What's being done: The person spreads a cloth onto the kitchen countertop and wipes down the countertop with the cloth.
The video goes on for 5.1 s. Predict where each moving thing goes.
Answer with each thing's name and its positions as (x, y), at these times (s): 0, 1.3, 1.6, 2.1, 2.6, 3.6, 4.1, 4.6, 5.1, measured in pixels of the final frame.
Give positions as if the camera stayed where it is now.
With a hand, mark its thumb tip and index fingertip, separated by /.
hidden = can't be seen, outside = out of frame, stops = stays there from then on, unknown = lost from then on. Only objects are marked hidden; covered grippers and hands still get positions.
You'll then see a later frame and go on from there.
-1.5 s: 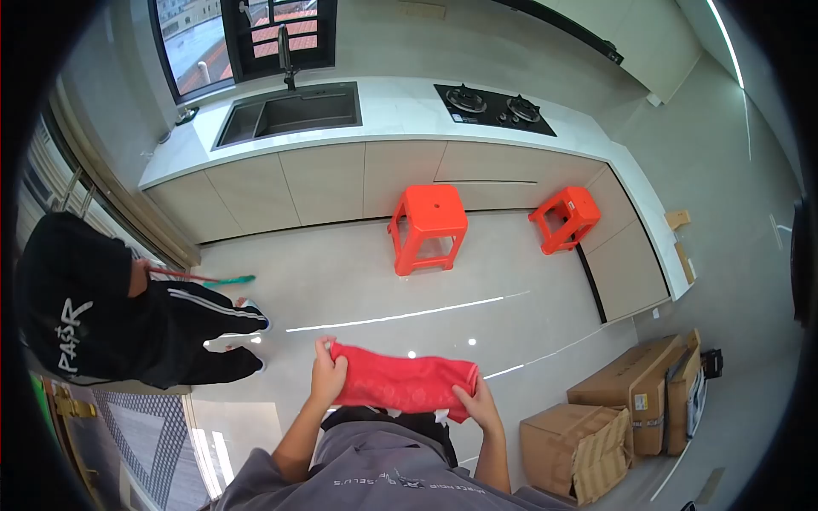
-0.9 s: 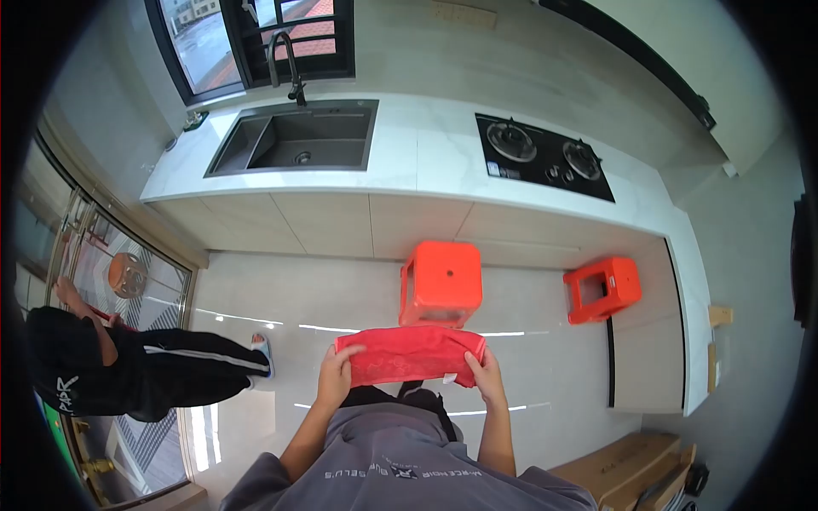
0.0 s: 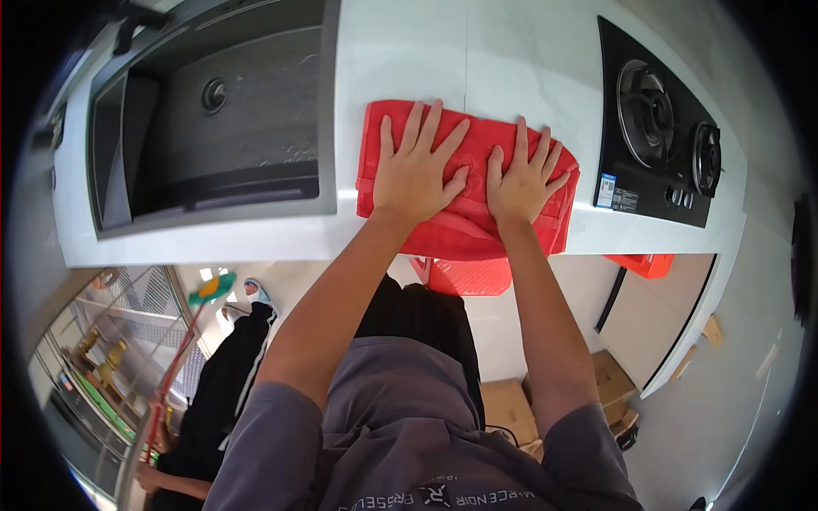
red cloth: (467, 179) (516, 17) outside (521, 7) (489, 155) (489, 97) (487, 23) outside outside
left hand: (462, 170)/(467, 125) outside outside outside (476, 155)/(461, 107) (501, 147)/(438, 72) (507, 61)/outside outside outside
right hand: (497, 151)/(523, 122) (537, 3)/outside outside outside (522, 133)/(538, 101) (460, 105)/(548, 93) (461, 22)/(545, 21) outside outside

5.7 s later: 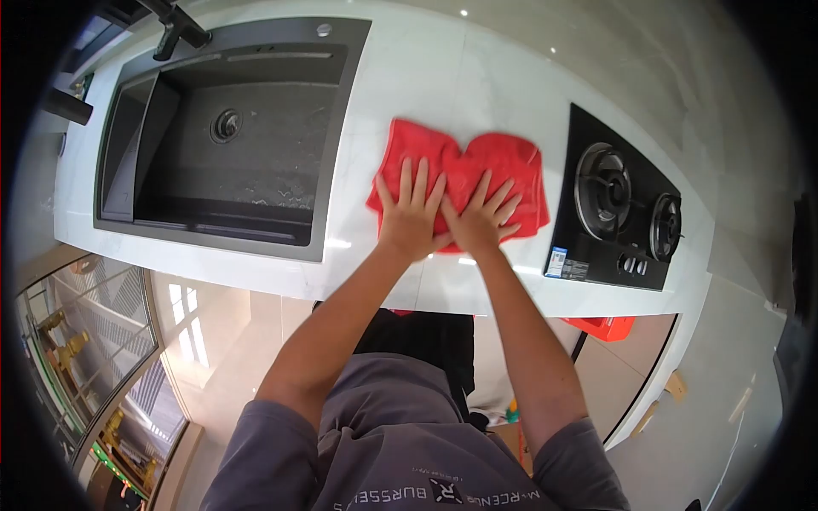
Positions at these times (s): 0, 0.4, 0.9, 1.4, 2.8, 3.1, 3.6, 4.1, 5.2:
red cloth: (461, 189) (459, 234) (451, 260) (445, 257) (435, 241) (437, 211) (452, 148) (467, 94) (438, 216)
left hand: (453, 235)/(441, 175) (442, 293)/(435, 230) (415, 318)/(427, 265) (434, 279)/(422, 296) (394, 206)/(392, 220) (395, 175)/(396, 183) (415, 107)/(411, 122) (430, 63)/(431, 67) (397, 245)/(397, 238)
right hand: (440, 198)/(489, 172) (430, 251)/(481, 225) (420, 268)/(482, 242) (447, 215)/(451, 225) (467, 220)/(476, 235) (473, 193)/(480, 201) (485, 129)/(497, 136) (495, 73)/(508, 84) (447, 217)/(448, 242)

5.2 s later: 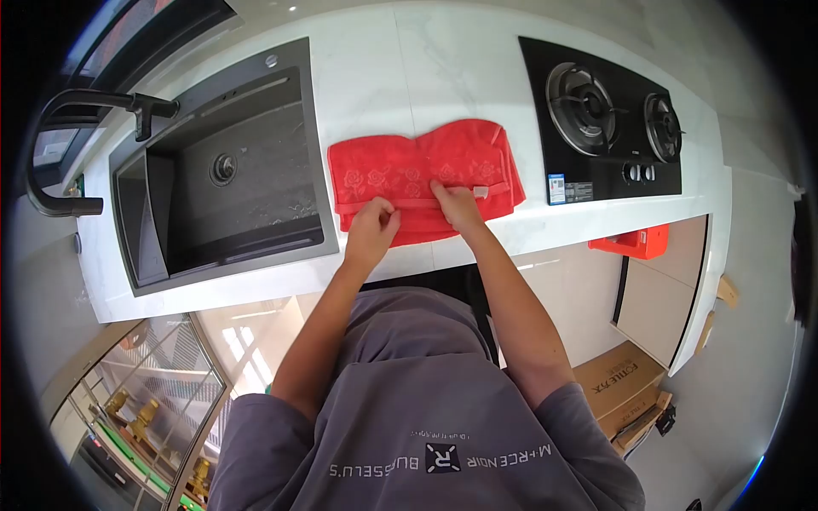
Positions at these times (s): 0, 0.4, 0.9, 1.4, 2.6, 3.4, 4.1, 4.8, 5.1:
red cloth: (424, 180) (423, 185) (425, 188) (425, 191) (425, 156) (413, 82) (406, 36) (406, 28) (410, 71)
left hand: (395, 216)/(393, 211) (353, 213)/(352, 199) (356, 238)/(357, 221) (356, 226)/(353, 221) unknown
right hand: (435, 179)/(444, 200) (486, 197)/(492, 190) (495, 201)/(513, 190) (512, 186)/(508, 188) (430, 203)/(462, 136) (416, 118)/(449, 64) (408, 67)/(441, 23) (408, 51)/(436, 10) (417, 105)/(438, 49)

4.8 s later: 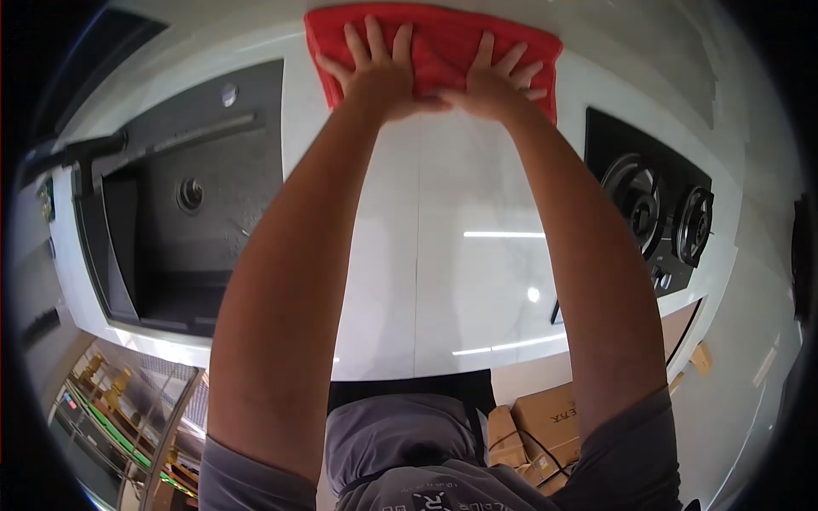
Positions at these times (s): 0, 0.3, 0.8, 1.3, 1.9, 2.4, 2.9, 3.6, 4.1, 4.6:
red cloth: (436, 61) (428, 146) (419, 330) (414, 361) (419, 288) (433, 175) (439, 122) (421, 318) stops
left hand: (444, 110)/(402, 24) (423, 223)/(401, 135) (403, 382)/(396, 335) (383, 350)/(378, 369) (357, 265)/(351, 284) (365, 140)/(357, 149) (381, 82)/(371, 98) (377, 317)/(374, 323) (384, 337)/(382, 334) (387, 331)/(378, 317)
right hand: (431, 99)/(487, 39) (429, 193)/(478, 115) (416, 378)/(460, 313) (470, 324)/(473, 349) (474, 250)/(477, 270) (486, 137)/(499, 155) (481, 71)/(495, 109) (459, 304)/(456, 332) (458, 307)/(467, 335) (461, 307)/(467, 335)

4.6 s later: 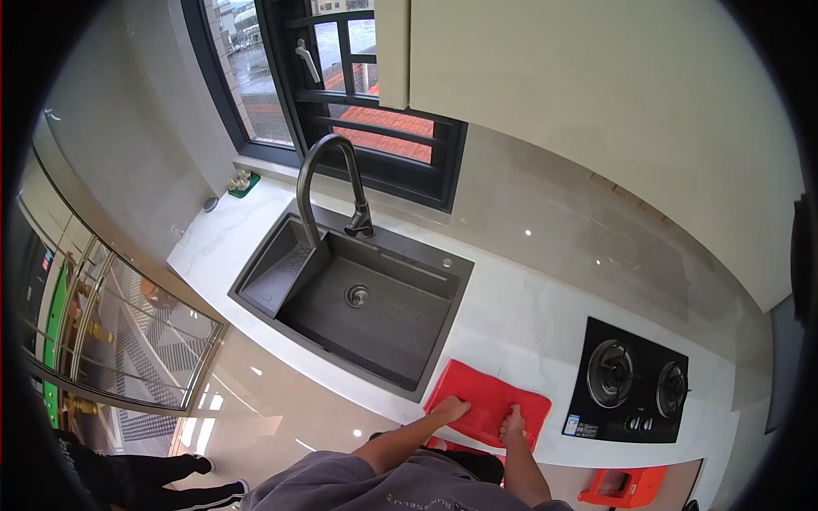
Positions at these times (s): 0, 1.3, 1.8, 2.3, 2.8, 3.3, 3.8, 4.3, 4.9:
right hand: (513, 403)/(513, 419) (489, 404)/(494, 424) (469, 400)/(475, 423) (467, 403)/(470, 422) (467, 404)/(468, 422) (465, 407)/(470, 417) (463, 405)/(469, 419) (465, 406)/(468, 418) (469, 394)/(470, 411)

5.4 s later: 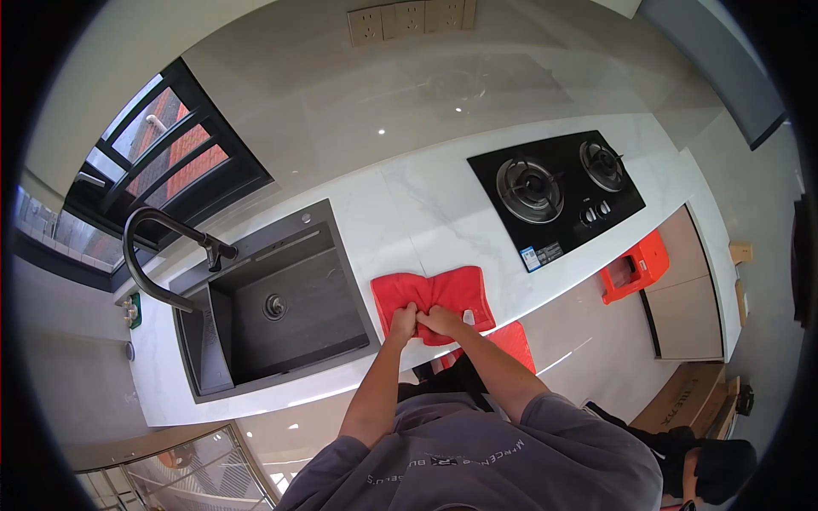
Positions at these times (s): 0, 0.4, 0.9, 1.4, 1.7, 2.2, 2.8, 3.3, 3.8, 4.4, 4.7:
red cloth: (431, 304) (436, 323) (430, 321) (434, 296) (431, 278) (426, 250) (425, 243) (434, 234) (395, 178) (410, 205) (429, 285)
left hand: (412, 303)/(413, 316) (417, 337)/(417, 350) (425, 349)/(413, 315) (422, 323)/(405, 291) (418, 300)/(405, 269) (413, 273)/(403, 245) (410, 264)/(400, 239) (451, 255)/(452, 228) (425, 188)/(418, 164) (428, 220)/(427, 201) (445, 323)/(447, 301)
right hand: (415, 313)/(430, 321) (424, 351)/(440, 352) (430, 357)/(445, 311) (448, 292)/(456, 271) (448, 273)/(458, 253) unknown

